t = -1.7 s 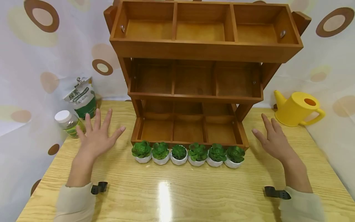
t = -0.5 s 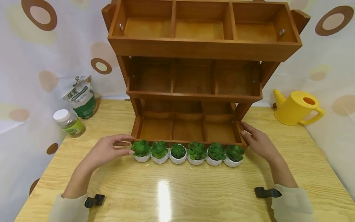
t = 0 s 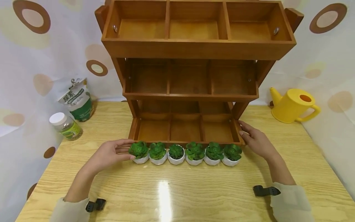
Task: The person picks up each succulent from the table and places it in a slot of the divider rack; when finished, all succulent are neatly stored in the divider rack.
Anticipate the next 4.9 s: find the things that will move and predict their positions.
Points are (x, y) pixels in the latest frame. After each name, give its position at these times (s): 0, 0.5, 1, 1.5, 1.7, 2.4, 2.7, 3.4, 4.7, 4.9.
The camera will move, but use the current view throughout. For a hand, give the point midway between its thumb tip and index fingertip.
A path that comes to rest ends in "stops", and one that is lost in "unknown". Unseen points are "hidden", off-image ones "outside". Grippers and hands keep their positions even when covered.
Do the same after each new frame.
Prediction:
green succulent in white pot: (139, 153) (139, 153) (139, 154) (139, 155) (139, 156) (135, 153) (130, 147) (142, 125) (156, 127) (156, 128)
left hand: (141, 147) (142, 150) (144, 152) (145, 152) (144, 152) (142, 150) (137, 146) (148, 125) (160, 125) (160, 126)

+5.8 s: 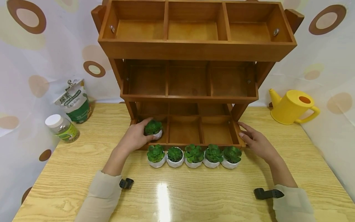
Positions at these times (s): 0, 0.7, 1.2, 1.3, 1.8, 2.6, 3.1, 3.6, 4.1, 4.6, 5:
left hand: (160, 126) (155, 124) (155, 134) (154, 137) (152, 142) (161, 150) (159, 151) (160, 153) (163, 154) stops

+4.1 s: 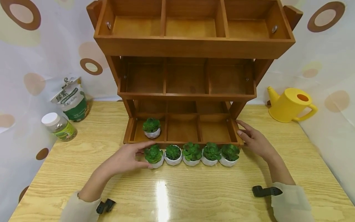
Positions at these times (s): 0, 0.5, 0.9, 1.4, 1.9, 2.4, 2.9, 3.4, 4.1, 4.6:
green succulent in white pot: (154, 157) (154, 157) (153, 158) (153, 158) (153, 159) (149, 154) (151, 143) (156, 137) (170, 123) (180, 121)
left hand: (161, 152) (161, 153) (160, 154) (160, 157) (160, 157) (156, 152) (156, 142) (161, 136) (174, 123) (183, 120)

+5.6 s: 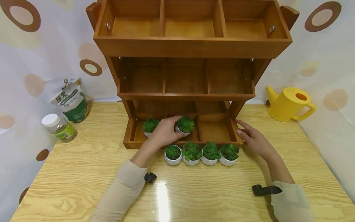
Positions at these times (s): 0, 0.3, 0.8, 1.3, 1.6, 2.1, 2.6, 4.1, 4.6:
left hand: (188, 125) (189, 126) (189, 127) (186, 125) (183, 126) (175, 137) (167, 145) (179, 150) (178, 154)

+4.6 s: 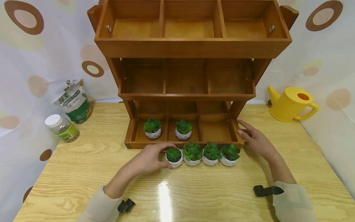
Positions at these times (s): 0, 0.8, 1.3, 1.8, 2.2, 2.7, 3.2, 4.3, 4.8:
small dark succulent in white pot: (174, 157) (174, 160) (176, 154) (191, 139) (203, 130) (213, 124) (218, 126) (219, 127) (219, 129)
left hand: (178, 154) (180, 157) (182, 151) (197, 137) (209, 129) (218, 124) (222, 124) (223, 127) (223, 128)

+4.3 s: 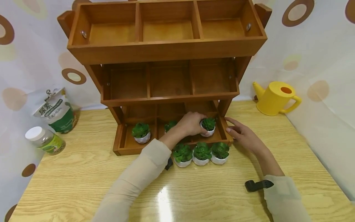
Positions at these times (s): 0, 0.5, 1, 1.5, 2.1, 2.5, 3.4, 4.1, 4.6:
left hand: (211, 125) (212, 127) (209, 123) (201, 124) (191, 127) (185, 139) (181, 151) (183, 154) (185, 154)

